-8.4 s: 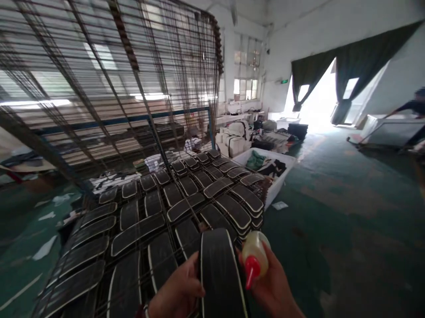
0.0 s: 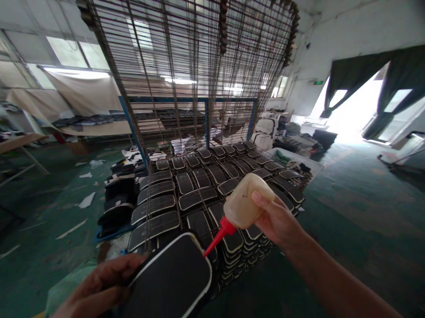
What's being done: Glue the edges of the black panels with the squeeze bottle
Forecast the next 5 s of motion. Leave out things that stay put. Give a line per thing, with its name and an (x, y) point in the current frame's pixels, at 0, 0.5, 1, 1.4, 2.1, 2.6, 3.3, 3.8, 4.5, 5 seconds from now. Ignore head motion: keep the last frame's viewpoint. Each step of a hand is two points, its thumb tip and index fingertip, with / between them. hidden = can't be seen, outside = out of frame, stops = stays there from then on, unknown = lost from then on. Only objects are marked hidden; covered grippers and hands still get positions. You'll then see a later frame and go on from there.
squeeze glue bottle with red nozzle: (246, 203) (249, 201) (241, 213) (233, 231) (222, 270) (226, 244) (218, 260) (224, 247) (223, 227) (271, 188)
black panel with white edging: hidden hidden (161, 276) (151, 294) (145, 283) (145, 263) (147, 261) (144, 270) (134, 258) (144, 247)
right hand: (253, 193)/(247, 188) (256, 191)/(251, 190) (246, 202)/(245, 199) (237, 223)/(237, 208) (224, 277)/(224, 234) (231, 246)/(234, 216) (224, 261)/(226, 232) (229, 250)/(231, 222) (229, 216)/(227, 212) (277, 181)/(273, 174)

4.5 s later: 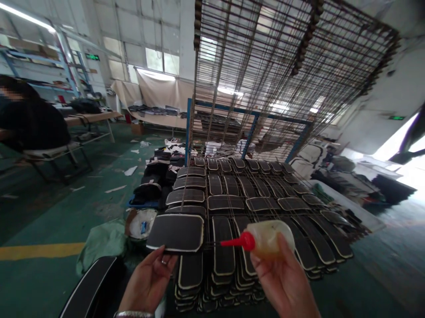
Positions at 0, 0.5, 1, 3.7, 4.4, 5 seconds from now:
squeeze glue bottle with red nozzle: (267, 240) (337, 223) (243, 282) (304, 257) (294, 280) (293, 290)
black panel with white edging: (176, 232) (185, 227) (220, 234) (216, 268) (204, 285) (195, 261)
left hand: (167, 247)/(166, 237) (182, 243)/(176, 241) (226, 250)/(220, 250) (201, 291)/(214, 261) (206, 279)/(210, 251) (198, 258)/(195, 233)
right hand: (279, 233)/(271, 228) (351, 217)/(341, 209) (263, 272)/(244, 260) (320, 251)/(306, 242) (307, 278)/(294, 256) (308, 298)/(295, 264)

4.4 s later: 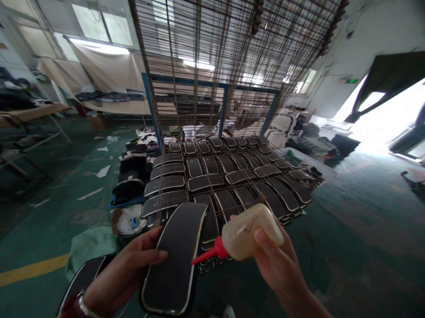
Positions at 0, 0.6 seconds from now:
black panel with white edging: (175, 258) (167, 241)
left hand: (174, 253)/(182, 228) (168, 237)/(167, 217)
right hand: (256, 227)/(251, 213) (256, 243)/(253, 219)

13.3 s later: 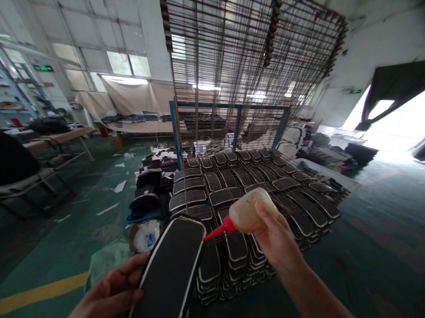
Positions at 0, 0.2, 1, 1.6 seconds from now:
squeeze glue bottle with red nozzle: (251, 212) (247, 220) (244, 268) (244, 264)
black panel with white edging: hidden (169, 275) (158, 305) hidden
right hand: (257, 202)/(253, 204) (254, 210)/(250, 210) (253, 269)/(245, 237) (255, 265)/(247, 232)

